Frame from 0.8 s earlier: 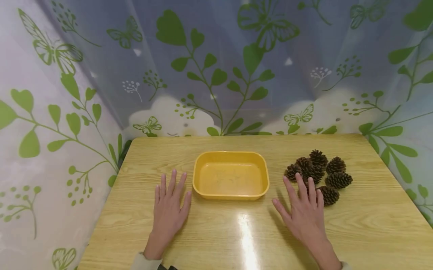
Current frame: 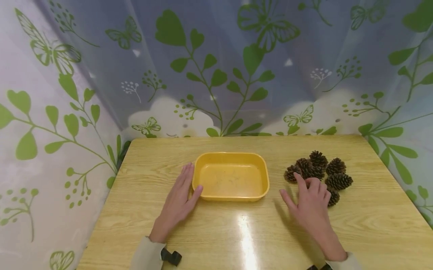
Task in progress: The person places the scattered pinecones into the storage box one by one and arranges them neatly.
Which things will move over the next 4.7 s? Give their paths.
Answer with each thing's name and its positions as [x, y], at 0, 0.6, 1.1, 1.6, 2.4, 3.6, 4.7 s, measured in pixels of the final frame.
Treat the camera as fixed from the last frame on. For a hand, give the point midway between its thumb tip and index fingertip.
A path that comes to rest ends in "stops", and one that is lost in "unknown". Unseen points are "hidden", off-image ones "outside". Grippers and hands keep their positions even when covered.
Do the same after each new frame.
small dark pinecone: [292, 174] [292, 174] [292, 174] [293, 174] [293, 175] [293, 176] [285, 166]
right hand: [285, 179] [292, 171] [292, 170] [291, 171] [291, 172] [291, 174] [284, 166]

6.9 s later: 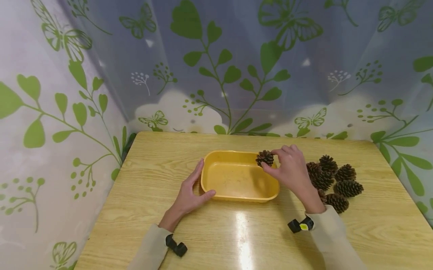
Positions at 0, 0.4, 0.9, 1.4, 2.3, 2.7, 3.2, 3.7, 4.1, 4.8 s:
small dark pinecone: [265, 158] [261, 159] [256, 160] [250, 161] [231, 165] [225, 167] [221, 166] stops
right hand: [264, 158] [260, 158] [256, 159] [250, 161] [231, 165] [225, 165] [222, 165] stops

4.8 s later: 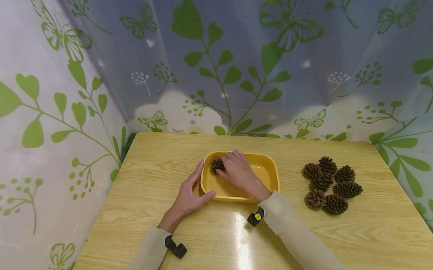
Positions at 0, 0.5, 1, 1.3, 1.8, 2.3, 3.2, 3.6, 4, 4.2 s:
right hand: [220, 166] [221, 165] [223, 165] [223, 165] [227, 164] [233, 167] [245, 171] [246, 174] [249, 174] [251, 175]

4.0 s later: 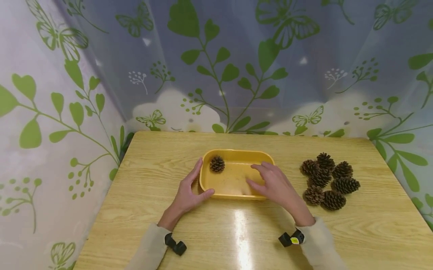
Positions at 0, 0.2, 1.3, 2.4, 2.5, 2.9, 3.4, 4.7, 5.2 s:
right hand: [247, 172] [249, 172] [268, 172] [289, 176] [291, 177] [296, 179] [306, 181] [309, 189] [309, 189]

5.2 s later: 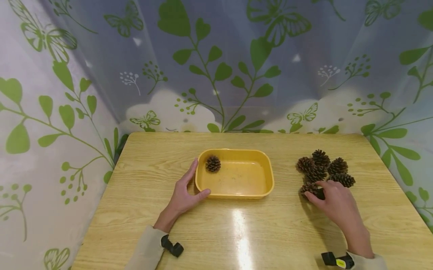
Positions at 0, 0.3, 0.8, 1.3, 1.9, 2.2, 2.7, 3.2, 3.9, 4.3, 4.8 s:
round brown pinecone: [309, 191] [309, 192] [308, 192] [306, 190] [302, 188] [300, 187] [297, 184] [296, 181] [292, 177] [289, 175] [283, 173]
right hand: [305, 187] [305, 187] [305, 187] [303, 186] [298, 184] [296, 184] [294, 181] [294, 178] [289, 175] [286, 173] [281, 171]

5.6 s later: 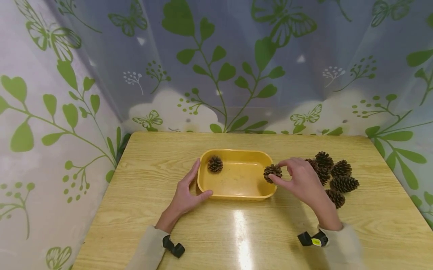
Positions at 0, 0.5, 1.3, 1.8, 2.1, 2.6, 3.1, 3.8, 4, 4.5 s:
round brown pinecone: [273, 173] [264, 173] [258, 169] [251, 168] [249, 167] [245, 165] [241, 165] [235, 165] stops
right hand: [270, 170] [262, 169] [257, 166] [250, 165] [247, 164] [244, 162] [240, 162] [234, 161] stops

